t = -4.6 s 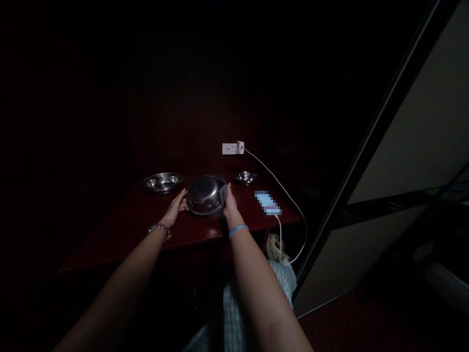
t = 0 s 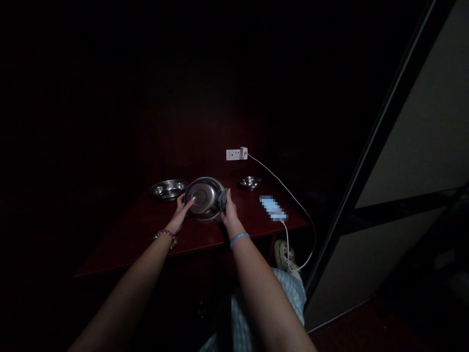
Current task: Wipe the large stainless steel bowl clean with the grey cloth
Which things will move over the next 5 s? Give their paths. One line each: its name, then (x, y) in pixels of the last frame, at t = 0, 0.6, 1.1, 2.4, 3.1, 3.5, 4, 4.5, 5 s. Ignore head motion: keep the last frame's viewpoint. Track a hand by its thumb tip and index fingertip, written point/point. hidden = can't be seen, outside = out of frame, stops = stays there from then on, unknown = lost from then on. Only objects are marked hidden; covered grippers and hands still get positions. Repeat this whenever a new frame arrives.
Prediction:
large stainless steel bowl: (204, 198) (204, 201) (203, 201) (205, 205) (205, 206) (204, 206) (202, 197) (201, 199) (205, 209)
right hand: (228, 189)/(220, 192) (222, 189)/(214, 193) (226, 189)/(221, 190) (230, 192)/(225, 193) (219, 195)/(218, 196) (217, 195)/(218, 195) (213, 193)/(213, 191) (215, 193)/(212, 192) (221, 196)/(222, 196)

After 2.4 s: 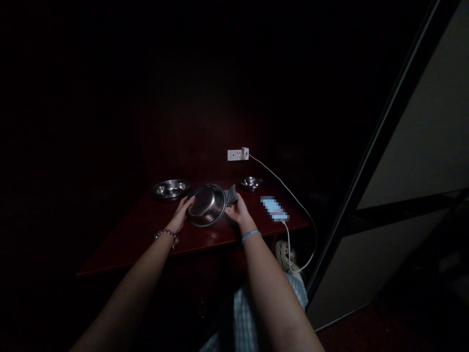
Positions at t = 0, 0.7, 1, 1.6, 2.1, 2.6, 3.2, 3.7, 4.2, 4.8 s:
large stainless steel bowl: (207, 205) (206, 206) (205, 206) (203, 197) (202, 199) (206, 209) (208, 212) (209, 202) (203, 194) (202, 198)
grey cloth: (231, 196) (221, 197) (220, 197) (216, 196) (216, 196) (224, 197) (225, 199) (227, 194) (218, 194) (216, 196)
right hand: (232, 192)/(226, 193) (220, 196)/(219, 196) (218, 195)/(219, 195) (215, 193)/(214, 191) (216, 193)/(213, 192) (222, 196)/(223, 196) (221, 196)/(222, 197) (224, 191)/(224, 191) (217, 191)/(217, 187) (215, 193)/(213, 192)

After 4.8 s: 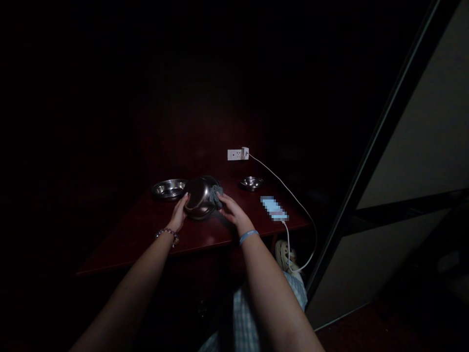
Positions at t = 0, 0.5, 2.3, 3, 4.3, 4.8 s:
grey cloth: (216, 196) (221, 195) (221, 193) (222, 195) (226, 192) (222, 194)
right hand: (215, 193)/(213, 192) (221, 193)/(217, 192) (222, 189)/(217, 189) (221, 191)/(216, 193) (226, 190)/(221, 189) (221, 191)/(216, 189)

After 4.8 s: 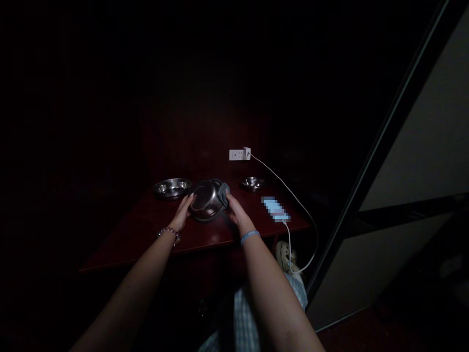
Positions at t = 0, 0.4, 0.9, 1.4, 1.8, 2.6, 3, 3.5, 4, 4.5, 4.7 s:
large stainless steel bowl: (208, 199) (209, 206) (210, 212) (211, 200) (208, 200) (208, 215) (211, 200) (206, 198) (207, 207) (209, 213) (208, 211)

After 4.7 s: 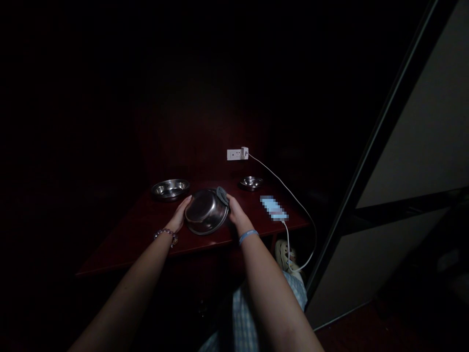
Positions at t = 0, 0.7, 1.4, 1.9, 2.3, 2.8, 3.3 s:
large stainless steel bowl: (206, 211) (205, 200) (206, 210) (206, 210) stops

